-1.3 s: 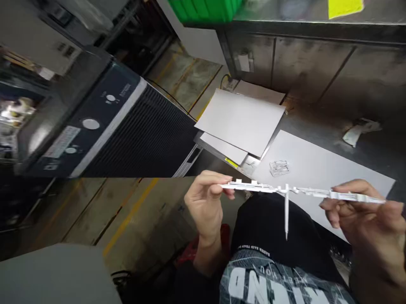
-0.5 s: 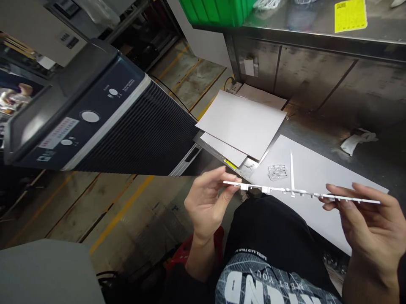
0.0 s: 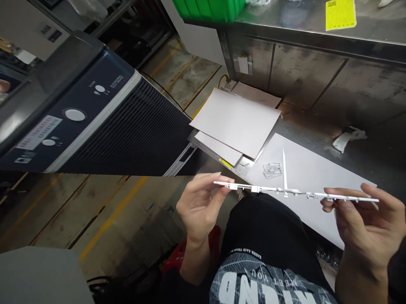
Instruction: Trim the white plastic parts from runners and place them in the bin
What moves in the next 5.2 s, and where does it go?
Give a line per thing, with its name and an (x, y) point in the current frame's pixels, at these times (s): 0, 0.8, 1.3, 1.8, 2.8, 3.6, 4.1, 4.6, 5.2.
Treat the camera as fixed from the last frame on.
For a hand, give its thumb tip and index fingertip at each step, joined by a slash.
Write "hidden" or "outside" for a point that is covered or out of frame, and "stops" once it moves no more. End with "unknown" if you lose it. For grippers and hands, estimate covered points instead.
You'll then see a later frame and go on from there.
white plastic frame part: (240, 187) (243, 183) (267, 181) (280, 181) (285, 182) (287, 183) (293, 187) (290, 188) (276, 173)
white plastic frame part: (346, 198) (318, 188) (321, 183) (330, 175) (341, 178) (337, 181) (339, 187) (326, 186) (296, 195)
white S-shaped plastic runner: (285, 188) (278, 184) (293, 183) (306, 177) (310, 178) (310, 182) (314, 186) (305, 187) (287, 185)
small cutting pliers: hidden hidden hidden (344, 201) (306, 193) (309, 196) (310, 196) (304, 196) (308, 189)
left hand: (228, 186)/(221, 174) (228, 179)/(230, 182) (262, 196)/(265, 168) (277, 193)/(273, 164) (278, 169)/(275, 183) (292, 189)/(285, 168) (296, 196)/(303, 178) (294, 195)/(294, 182) (278, 178)/(278, 168)
right hand: (335, 202)/(364, 185) (327, 196)/(340, 176) (332, 186)/(335, 173) (333, 211)/(358, 199) (306, 194)/(293, 200) (306, 193)/(301, 206) (314, 196)/(302, 208) (305, 193)/(297, 203) (303, 197)/(306, 193)

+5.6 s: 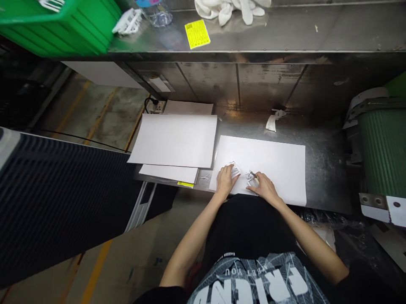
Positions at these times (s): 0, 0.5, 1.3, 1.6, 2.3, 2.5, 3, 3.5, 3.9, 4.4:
white plastic frame part: (252, 179) (258, 170) (224, 185) (220, 178) (219, 181) (221, 182) (222, 181) (226, 181) (233, 176) (235, 177)
white S-shaped plastic runner: (245, 176) (249, 180) (249, 156) (245, 147) (253, 159) (255, 161) (255, 163) (257, 163) (264, 160) (272, 157)
small cutting pliers: (254, 175) (265, 170) (258, 179) (257, 178) (249, 181) (249, 181) (250, 181) (253, 181) (268, 184) (268, 179)
left hand: (238, 173)/(234, 166) (245, 180)/(239, 169) (220, 183)/(229, 177) (214, 181)/(224, 168) (210, 186)/(218, 179) (212, 186)/(220, 180) (213, 185)/(222, 179) (217, 187)/(225, 181) (231, 196)/(193, 168) (223, 199)/(209, 172)
right hand: (248, 187)/(254, 178) (249, 178)/(260, 174) (251, 184)/(251, 190) (252, 185)/(253, 190) (250, 185)/(246, 197) (250, 184)/(247, 197) (251, 186)/(247, 198) (250, 187)/(262, 204) (263, 175)/(253, 188) (265, 180)/(264, 194)

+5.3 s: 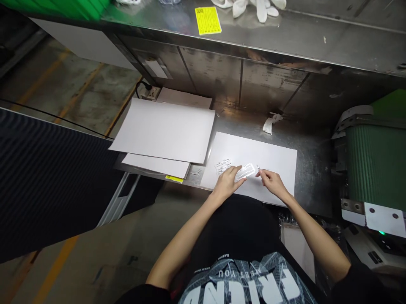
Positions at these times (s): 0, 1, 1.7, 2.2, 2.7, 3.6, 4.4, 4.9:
white plastic frame part: (245, 172) (226, 169) hidden hidden hidden hidden hidden hidden
white S-shaped plastic runner: (258, 169) (283, 176) (282, 175) (297, 254) hidden hidden hidden hidden
small cutting pliers: (261, 171) (292, 158) (279, 160) stops
stack of white plastic frames: (223, 166) (226, 168) (228, 168) hidden hidden (240, 235) (296, 269) (307, 260)
left hand: (247, 179)/(243, 168) (228, 175)/(227, 170) (229, 178)/(218, 163) unknown
right hand: (259, 170)/(257, 178) (287, 159)/(292, 157) (277, 180)/(280, 171) (297, 265)/(292, 253) outside (235, 245)/(252, 226) (297, 274)/(305, 267) (312, 273)/(315, 259)

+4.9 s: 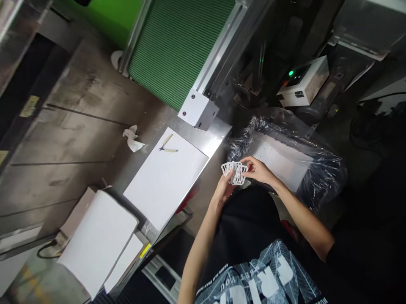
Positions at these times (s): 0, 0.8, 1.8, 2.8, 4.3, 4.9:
stack of white plastic frames: (235, 173) (220, 182) (232, 181) (227, 186) (229, 185) (228, 189)
left hand: (234, 170)/(237, 168) (222, 181)/(223, 177) (235, 180)/(236, 178) (233, 185)/(232, 184) (232, 184)/(231, 180) (231, 186)/(230, 185)
right hand: (242, 176)/(241, 164) (266, 164)/(267, 166) (246, 165)/(245, 160) (275, 175)/(279, 175) (233, 187)/(228, 177) (277, 164)/(276, 165)

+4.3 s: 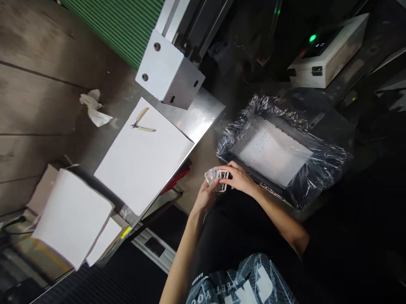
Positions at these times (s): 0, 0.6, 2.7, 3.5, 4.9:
stack of white plastic frames: (217, 179) (215, 182) (263, 133) (262, 154) (283, 132)
left hand: (220, 179)/(220, 172) (219, 180)/(219, 177) (265, 131)/(267, 131) (263, 151)/(262, 151) (280, 130)/(284, 130)
right hand: (221, 181)/(216, 169) (274, 155)/(274, 156) (275, 140)/(276, 140) (267, 153)/(269, 152) (281, 151)/(287, 153)

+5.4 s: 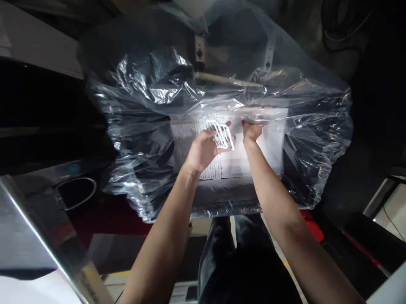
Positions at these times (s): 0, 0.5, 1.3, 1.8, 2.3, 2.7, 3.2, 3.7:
stack of white plastic frames: (219, 135) (223, 160) (205, 153) (215, 166) (212, 166) (223, 164) hidden hidden
left hand: (216, 133)/(226, 128) (225, 159)/(224, 155) (208, 152)/(206, 153) (217, 164)/(215, 165) (215, 165)/(214, 167) (222, 160)/(222, 163) (230, 144)/(229, 145) (229, 161)/(229, 162)

